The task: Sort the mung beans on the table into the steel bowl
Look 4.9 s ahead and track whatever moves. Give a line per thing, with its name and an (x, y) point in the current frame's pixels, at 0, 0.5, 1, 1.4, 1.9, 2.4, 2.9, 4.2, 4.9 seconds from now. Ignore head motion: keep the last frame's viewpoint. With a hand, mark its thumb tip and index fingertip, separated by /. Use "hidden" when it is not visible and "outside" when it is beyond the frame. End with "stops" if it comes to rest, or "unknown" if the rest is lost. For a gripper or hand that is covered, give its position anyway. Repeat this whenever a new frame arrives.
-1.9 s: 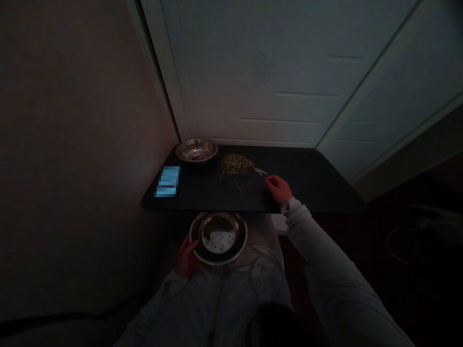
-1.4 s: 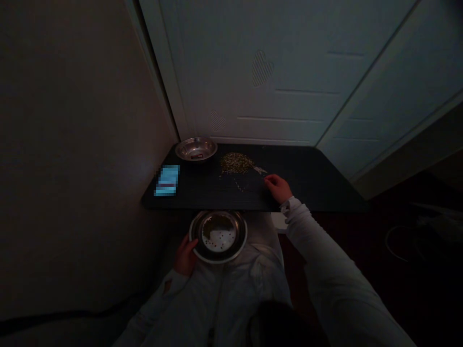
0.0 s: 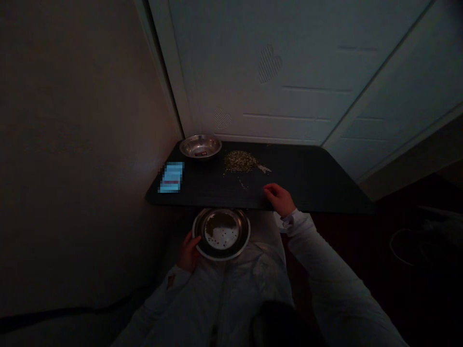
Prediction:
clear plastic scraper card: (256, 194) (248, 188) (245, 189) (240, 183) (257, 176) (268, 171) (273, 181) (223, 170) (224, 181)
right hand: (265, 191)/(263, 190) (257, 188)/(254, 187) (253, 190)/(251, 188) (245, 182)/(246, 182) (263, 177)/(265, 177) (273, 169)/(273, 167) (281, 180)/(279, 178) (229, 170)/(229, 169) (232, 185)/(230, 184)

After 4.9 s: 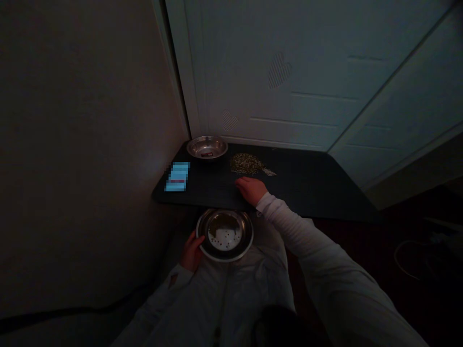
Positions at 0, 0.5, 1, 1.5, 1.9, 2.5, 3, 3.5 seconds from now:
clear plastic scraper card: (230, 182) (233, 195) (248, 183) (251, 191) (245, 195) (245, 194) (247, 189) (245, 193)
right hand: (238, 187)/(235, 185) (245, 199)/(240, 198) (256, 181)/(254, 179) (261, 190)/(261, 190) (255, 193)/(254, 194) stops

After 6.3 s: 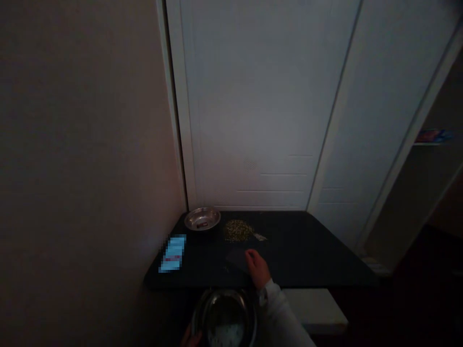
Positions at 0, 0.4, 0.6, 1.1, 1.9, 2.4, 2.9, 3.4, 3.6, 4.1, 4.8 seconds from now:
clear plastic scraper card: (237, 257) (232, 263) (231, 263) (231, 265) (238, 258) (235, 263) (233, 265) (230, 267) (228, 273) (233, 263) (227, 272)
right hand: (246, 253)/(244, 255) (239, 261)/(239, 259) (238, 263)/(238, 260) (238, 264)/(238, 264) (245, 254)/(245, 255) (244, 258)/(244, 259) (240, 261)/(241, 263) (238, 265)/(239, 266) (236, 271)/(237, 271) (242, 260)/(244, 261) (235, 265)/(236, 267)

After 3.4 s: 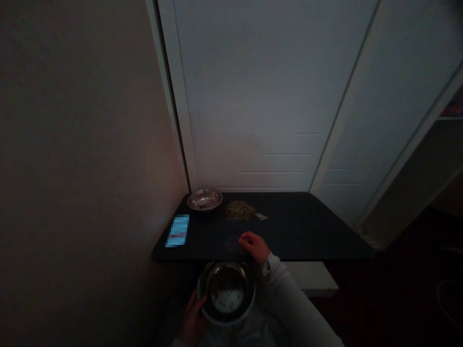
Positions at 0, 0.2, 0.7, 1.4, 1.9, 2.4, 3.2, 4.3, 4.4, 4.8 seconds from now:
clear plastic scraper card: (231, 243) (229, 248) (235, 240) (228, 247) (235, 241) (258, 222) (261, 225) (251, 219) stops
right hand: (239, 241)/(240, 243) (237, 246)/(238, 246) (243, 237)/(244, 238) (236, 241)/(237, 244) (242, 237)/(245, 240) (264, 221)/(267, 224) (269, 227)/(268, 227) (260, 220)/(257, 217) stops

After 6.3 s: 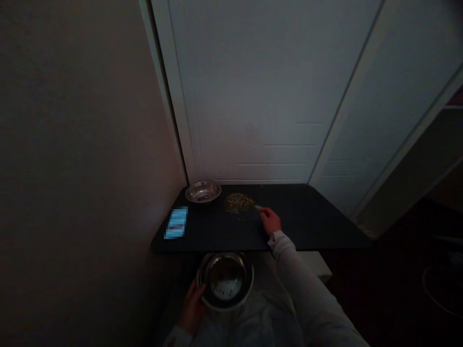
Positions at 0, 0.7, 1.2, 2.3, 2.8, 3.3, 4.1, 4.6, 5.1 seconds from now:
deep steel bowl: (225, 279) (225, 279) (225, 278) (224, 278) (235, 279) (236, 280) (230, 278) stops
clear plastic scraper card: (252, 214) (253, 215) (253, 214) (242, 233) (237, 238) (242, 226) (230, 239) (248, 213) (249, 215)
left hand: (205, 285)/(201, 273) (204, 286)/(202, 274) (204, 285)/(200, 274) (204, 284)/(202, 273) (213, 280)/(212, 268) (214, 280)/(214, 266) (209, 282)/(207, 267) stops
right hand: (261, 213)/(259, 212) (262, 213)/(260, 214) (263, 214)/(261, 216) (251, 234)/(250, 234) (246, 238)/(244, 237) (249, 225)/(247, 225) (237, 237)/(234, 237) (256, 212)/(254, 210) (257, 214)/(255, 214)

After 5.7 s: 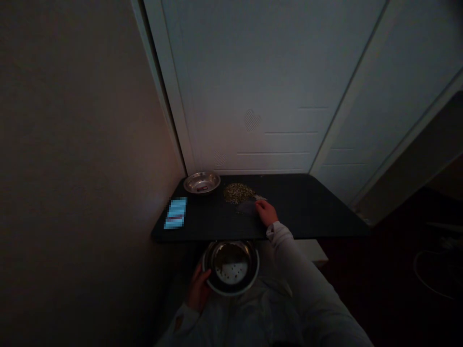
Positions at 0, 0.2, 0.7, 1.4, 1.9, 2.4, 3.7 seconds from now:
clear plastic scraper card: (247, 207) (247, 207) (246, 211) (246, 213) (247, 213) (245, 216) (240, 227)
right hand: (256, 205)/(254, 206) (256, 205)/(254, 206) (255, 207)/(253, 209) (257, 210)/(254, 211) (258, 210)/(255, 211) (255, 212)/(252, 214) (250, 223)/(248, 224)

